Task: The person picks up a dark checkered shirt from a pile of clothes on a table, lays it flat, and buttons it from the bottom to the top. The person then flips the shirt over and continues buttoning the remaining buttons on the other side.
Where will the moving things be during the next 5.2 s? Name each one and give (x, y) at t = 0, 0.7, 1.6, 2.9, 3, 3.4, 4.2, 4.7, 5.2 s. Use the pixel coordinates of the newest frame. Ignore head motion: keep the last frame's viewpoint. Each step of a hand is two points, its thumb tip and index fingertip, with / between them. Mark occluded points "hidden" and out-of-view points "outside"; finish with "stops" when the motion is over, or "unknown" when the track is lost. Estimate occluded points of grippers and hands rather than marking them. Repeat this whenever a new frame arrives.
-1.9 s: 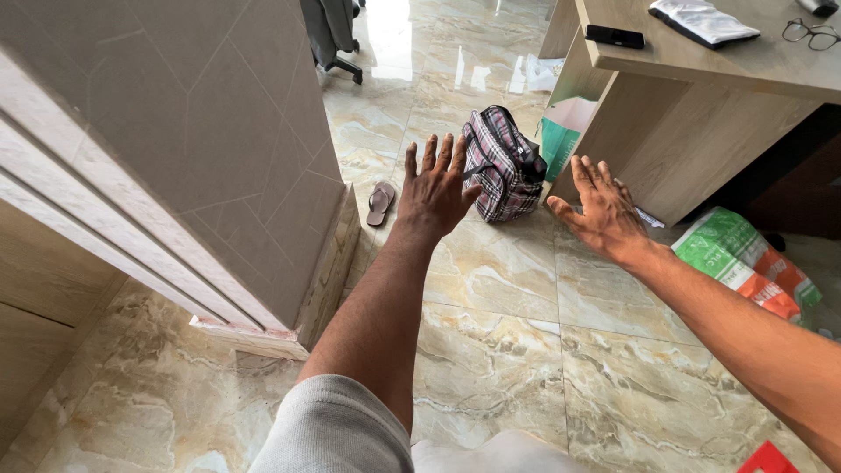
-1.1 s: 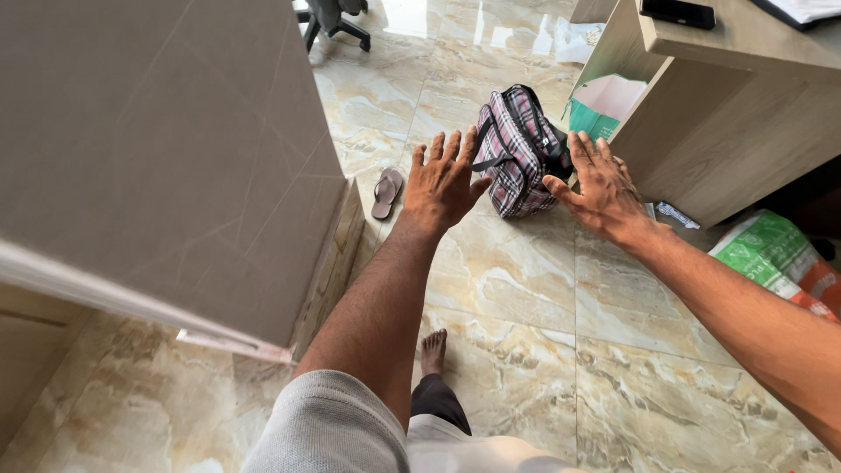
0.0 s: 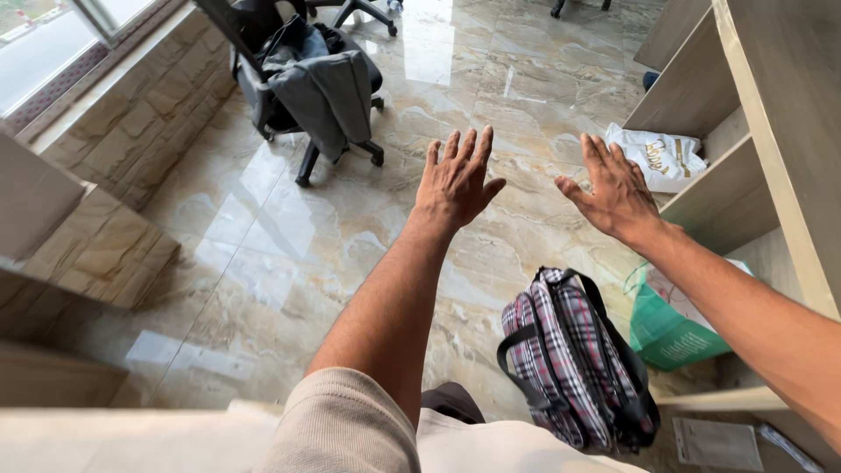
dark checkered shirt: hidden hidden hidden outside outside outside (732, 29) (719, 16) outside
left hand: (502, 185)/(485, 128) (523, 26)/outside outside outside outside outside (729, 8)/(738, 17) outside outside
right hand: (557, 183)/(589, 137) (562, 27)/(605, 3) outside outside outside outside outside (737, 36)/(768, 61) outside

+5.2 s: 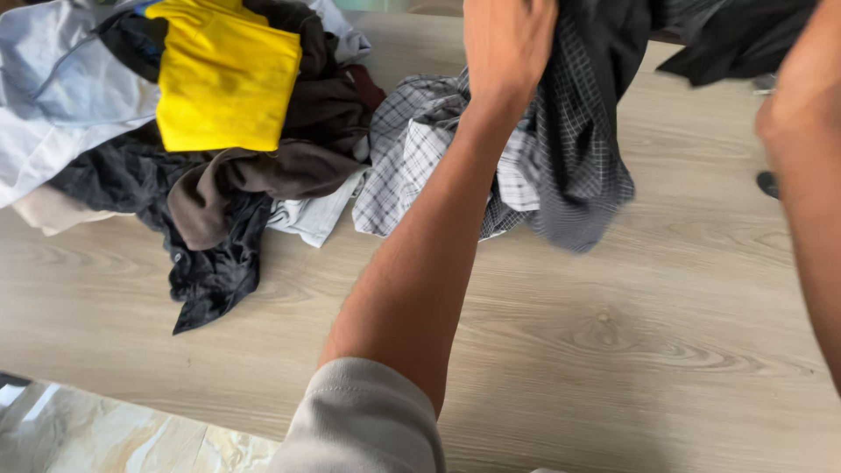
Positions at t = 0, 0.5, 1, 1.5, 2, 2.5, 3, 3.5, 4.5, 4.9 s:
dark checkered shirt: (585, 99) (574, 188) (587, 181) (547, 210) (523, 193) (590, 228) (533, 241) (540, 221) (548, 190) (653, 209)
light gray plaid shirt: (418, 151) (418, 151) (418, 151) (418, 151) (418, 151) (418, 151) (462, 115) (294, 64) (348, 116) (348, 116)
left hand: outside (507, 197)/(510, 167) (569, 119)/(554, 58) (530, 185)/(541, 117) (455, 144)/(462, 96) (522, 146)/(527, 128) (440, 133)/(428, 132) (420, 127)/(398, 89) (455, 263)/(429, 214) (575, 137)/(577, 124)
right hand: (764, 2)/outside (657, 197)/(655, 196) (647, 107)/(650, 116) (572, 209)/(587, 206) (532, 243)/(552, 221) (663, 191)/(643, 193) (573, 237)/(565, 266) (593, 226)/(570, 245) (583, 267)/(623, 237) (686, 131)/(682, 140)

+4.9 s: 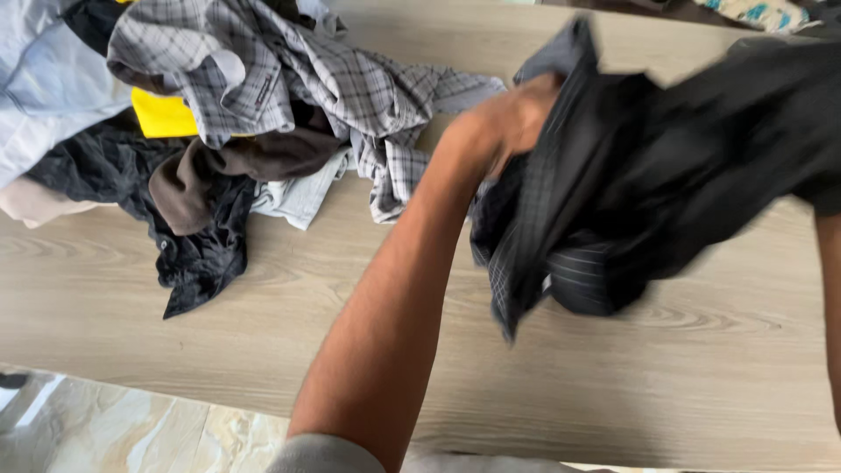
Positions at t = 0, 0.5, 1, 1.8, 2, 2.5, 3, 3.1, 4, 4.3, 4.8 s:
dark checkered shirt: (631, 177) (533, 204) (545, 197) (566, 200) (561, 200) (566, 213) (602, 226) (589, 220) (537, 228) (568, 270) (580, 280)
left hand: (553, 111)/(555, 99) (502, 194)/(475, 199) (430, 115)/(415, 103) (473, 114)/(478, 111) (619, 257)/(578, 211) (489, 288)/(466, 277) (459, 254)/(410, 232) (483, 266)/(434, 241) (628, 397)/(590, 327) (550, 343)/(548, 319) (581, 392)/(594, 346)
right hand: (657, 100)/(655, 111) (608, 223)/(613, 232) (704, 182)/(725, 165) (666, 143)/(650, 143) (651, 206)/(627, 216) (605, 270)/(597, 266) (677, 301)/(670, 288) (669, 311)/(660, 303) (665, 324)/(647, 316) (748, 330)/(750, 312) (676, 331)/(669, 322)

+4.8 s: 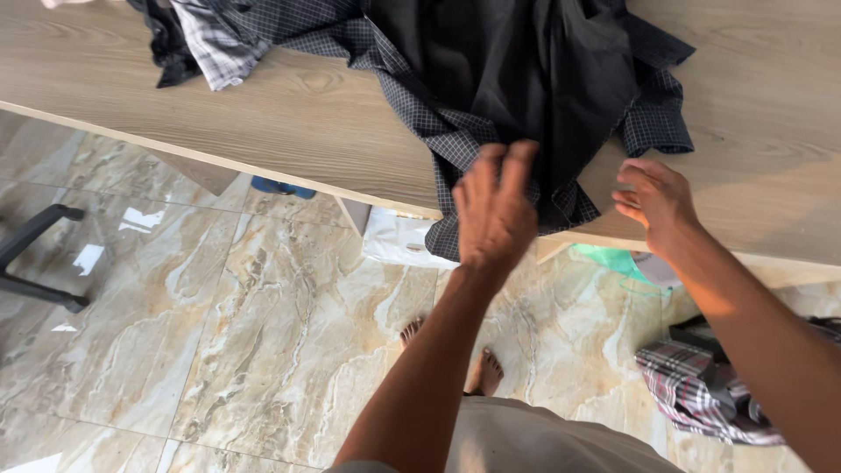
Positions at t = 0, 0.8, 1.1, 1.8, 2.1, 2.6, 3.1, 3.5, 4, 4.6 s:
dark checkered shirt: (513, 85) (503, 87) (508, 98) (495, 98) (508, 101) (492, 93) (497, 91) (494, 89) (509, 96) (509, 78)
left hand: (512, 204)/(522, 153) (431, 141)/(439, 118) (422, 41)/(406, 1) (473, 188)/(453, 172) (485, 188)/(471, 177) (515, 137)/(514, 136) (568, 149)/(571, 146) (562, 148)/(563, 153) (552, 154)/(552, 158) (548, 143)/(544, 141)
right hand: (625, 173)/(622, 169) (558, 171)/(551, 167) (580, 186)/(604, 162) (596, 127)/(599, 116) (557, 172)/(551, 174) (562, 164)/(566, 167) (579, 161)/(582, 158) (583, 155)/(583, 158) (572, 158)/(573, 165) (582, 152)/(582, 155)

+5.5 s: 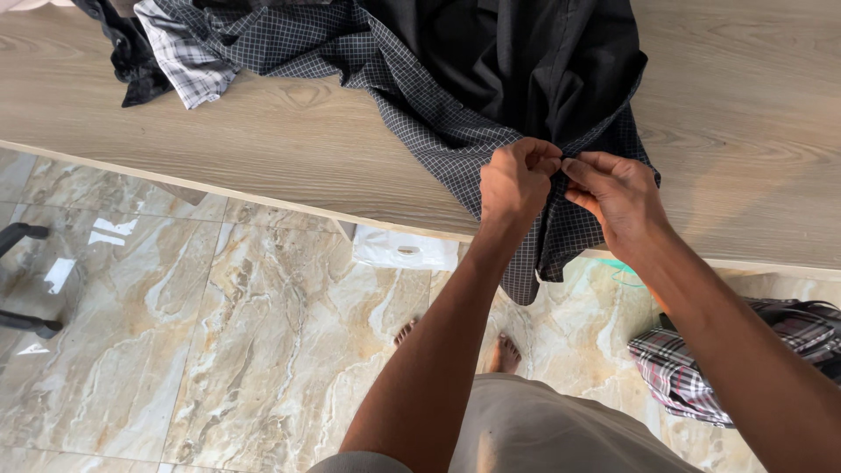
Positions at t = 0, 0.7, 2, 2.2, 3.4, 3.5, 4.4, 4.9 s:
dark checkered shirt: (506, 99) (509, 92) (515, 94) (512, 93) (513, 96) (521, 91) (524, 103) (522, 79)
left hand: (552, 161)/(553, 154) (559, 157)/(549, 162) (553, 151)/(548, 154) (549, 153)/(525, 152) (509, 119)/(502, 130) (496, 103)/(487, 103) (532, 159)/(524, 158) (547, 95)/(541, 101)
right hand: (569, 163)/(563, 169) (559, 167)/(561, 173) (565, 164)/(566, 161) (566, 165)/(563, 165) (608, 130)/(605, 146) (603, 128)/(605, 144) (639, 145)/(637, 154) (599, 111)/(608, 119)

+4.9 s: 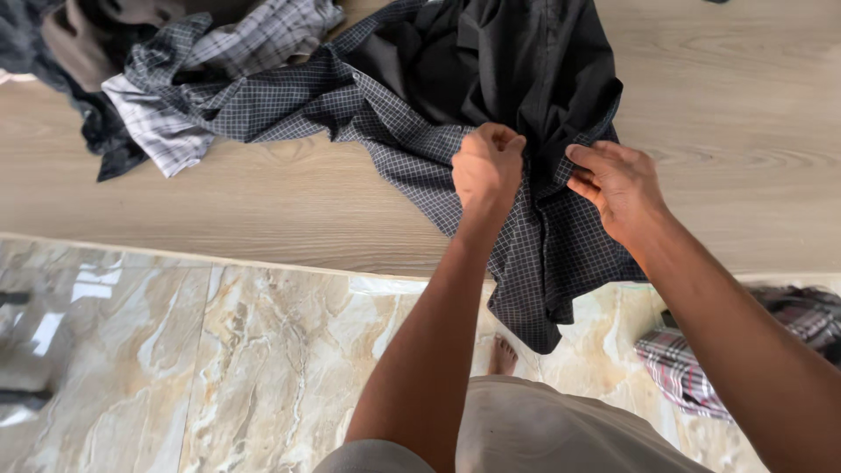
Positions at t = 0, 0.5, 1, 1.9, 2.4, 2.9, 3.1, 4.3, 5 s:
dark checkered shirt: (493, 125) (499, 131) (505, 129) (473, 134) (481, 134) (493, 134) (488, 132) (479, 139) (489, 149)
left hand: (519, 139)/(513, 144) (536, 147)/(536, 147) (547, 146)/(544, 144) (551, 162)/(538, 166) (528, 153)/(528, 160) (534, 157)/(511, 150) (534, 157)/(504, 148) (544, 176)/(533, 167) (489, 159)/(480, 153)
right hand: (570, 151)/(579, 158) (554, 152)/(552, 160) (568, 154)/(564, 156) (541, 173)/(543, 169) (531, 165)/(540, 157) (545, 169)/(548, 159) (549, 165)/(546, 161) (570, 146)/(561, 163) (573, 153)/(577, 162)

